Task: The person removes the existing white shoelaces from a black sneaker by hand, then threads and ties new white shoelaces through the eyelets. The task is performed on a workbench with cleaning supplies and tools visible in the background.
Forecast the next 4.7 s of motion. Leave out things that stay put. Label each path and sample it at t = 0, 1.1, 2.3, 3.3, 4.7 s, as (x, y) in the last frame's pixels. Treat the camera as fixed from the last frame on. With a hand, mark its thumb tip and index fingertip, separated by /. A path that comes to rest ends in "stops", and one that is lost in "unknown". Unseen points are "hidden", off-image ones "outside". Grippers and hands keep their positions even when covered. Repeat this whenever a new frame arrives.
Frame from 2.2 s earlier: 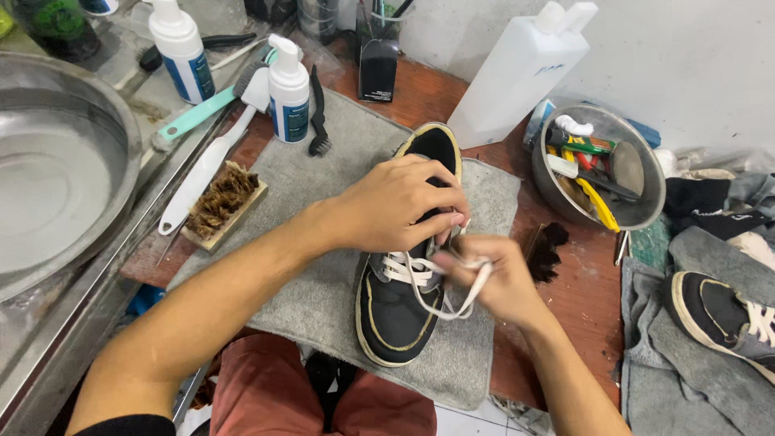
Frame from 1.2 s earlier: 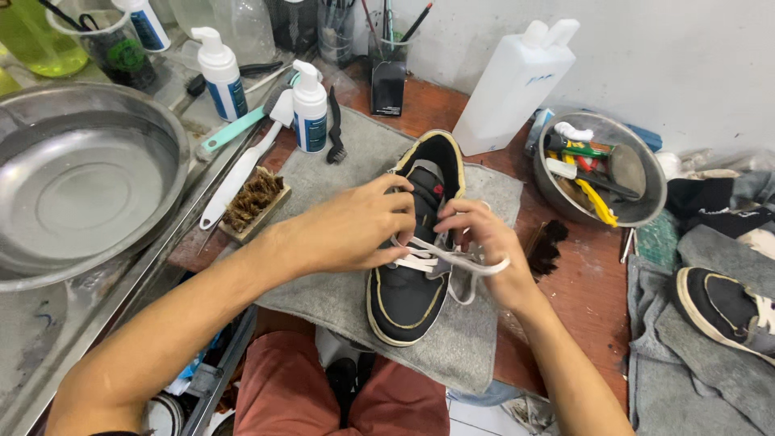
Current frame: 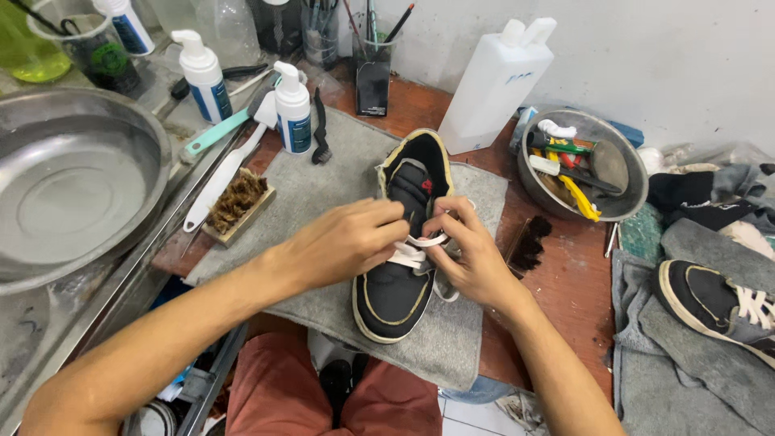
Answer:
white shoelace: (419, 251) (395, 243) (394, 236) (389, 250) (390, 262)
left hand: (391, 244)/(400, 233) (365, 210)/(349, 215) (375, 202)/(373, 217) (380, 238)/(375, 212) (381, 235)/(376, 236)
right hand: (420, 242)/(424, 236) (417, 240)/(422, 235) (417, 243)/(423, 237) (414, 252)/(416, 249) (396, 270)/(408, 251)

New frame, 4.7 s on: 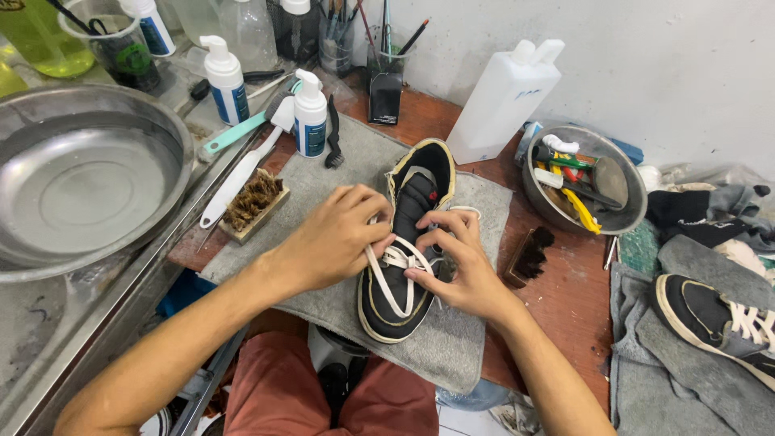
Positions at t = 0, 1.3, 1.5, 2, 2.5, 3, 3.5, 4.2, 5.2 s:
left hand: (392, 238)/(386, 239) (366, 219)/(383, 213) (355, 225)/(387, 218) (391, 260)/(384, 249) (395, 269)/(386, 254) (399, 268)/(392, 264) (412, 266)/(385, 262) (368, 247)/(375, 241) (375, 244)/(368, 242)
right hand: (405, 272)/(416, 254) (406, 271)/(417, 255) (405, 272)/(417, 255) (417, 253)/(419, 251) (415, 255)/(418, 251) (420, 250)/(421, 251) stops

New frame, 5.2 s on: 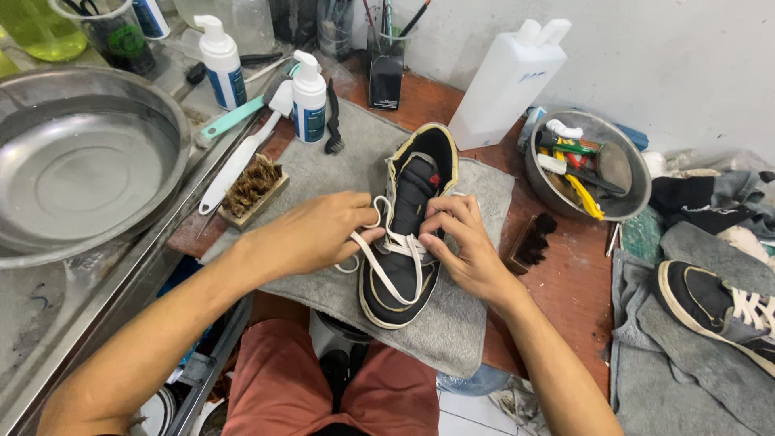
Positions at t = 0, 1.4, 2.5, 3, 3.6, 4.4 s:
white shoelace: (390, 248) (390, 245) (387, 245) (410, 261) (414, 242) (408, 245)
left hand: (376, 231)/(369, 229) (391, 208)/(383, 211) (365, 220)/(383, 196) (424, 291)/(424, 231) (407, 271)/(391, 232) (405, 272)/(391, 234)
right hand: (422, 236)/(420, 238) (425, 234)/(425, 240) (419, 255)/(423, 248) (425, 271)/(437, 261) (441, 223)/(454, 233) (437, 246)/(450, 242)

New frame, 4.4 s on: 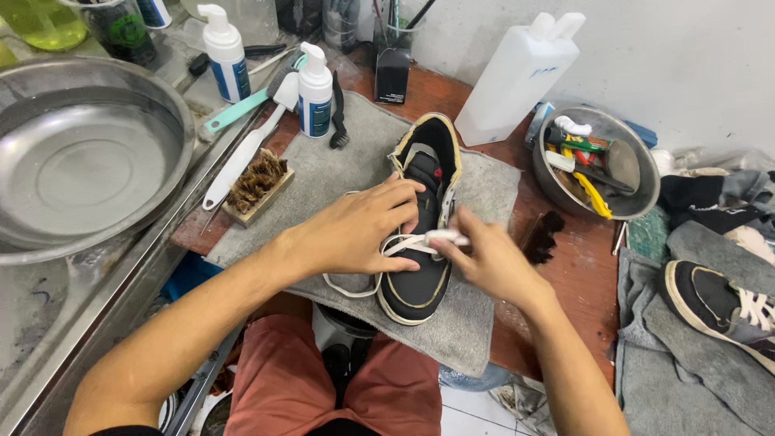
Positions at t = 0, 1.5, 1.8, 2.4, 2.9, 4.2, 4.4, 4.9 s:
white shoelace: (415, 242) (431, 241) (434, 239) (436, 254) (427, 253) (447, 240) (465, 236) (468, 237)
left hand: (412, 271)/(399, 232) (414, 272)/(401, 234) (418, 270)/(408, 231) (417, 266)/(408, 248) (418, 258)/(405, 254) (418, 261)/(401, 248) stops
right hand: (445, 244)/(458, 240) (465, 222)/(474, 256) (490, 204)/(499, 234) (435, 263)/(423, 228) (423, 264)/(426, 229) (474, 237)/(492, 257) (491, 222)/(504, 232) (508, 216)/(518, 243)

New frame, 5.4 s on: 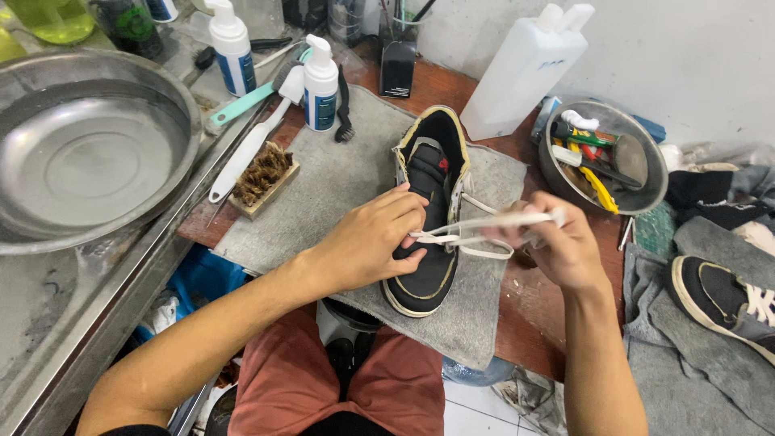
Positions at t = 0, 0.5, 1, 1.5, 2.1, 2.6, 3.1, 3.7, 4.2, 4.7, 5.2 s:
white shoelace: (470, 234) (453, 252) (442, 246) (437, 245) (429, 238) (419, 242) (417, 244) (417, 245) (410, 241) stops
left hand: (422, 253)/(410, 238) (423, 254)/(419, 233) (424, 252)/(415, 236) (411, 245)/(397, 244) (399, 228)/(408, 212) (408, 205)/(396, 233) (406, 232)/(396, 239) (412, 235)/(393, 231) (408, 209)/(398, 194) (406, 212)/(376, 222) (394, 199)/(381, 217)
right hand: (519, 218)/(528, 237) (471, 244)/(482, 265) (423, 269)/(431, 225) (419, 260)/(433, 237) (419, 254)/(437, 237) stops

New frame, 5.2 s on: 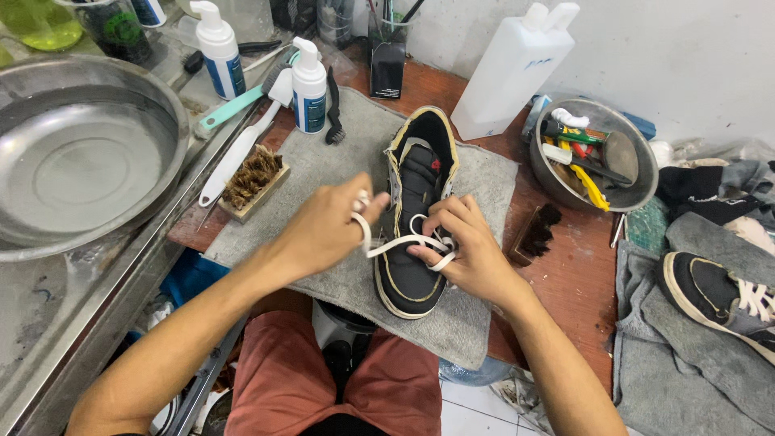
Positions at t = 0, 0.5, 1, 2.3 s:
white shoelace: (398, 241) (436, 224) (502, 193) (690, 241)
left hand: (382, 200)/(370, 218) (427, 201)/(433, 185) (476, 200)/(504, 185) (667, 243)/(694, 226)
right hand: (410, 249)/(425, 238) (455, 215)/(463, 212) (505, 194)/(540, 175) (448, 210)/(461, 184)

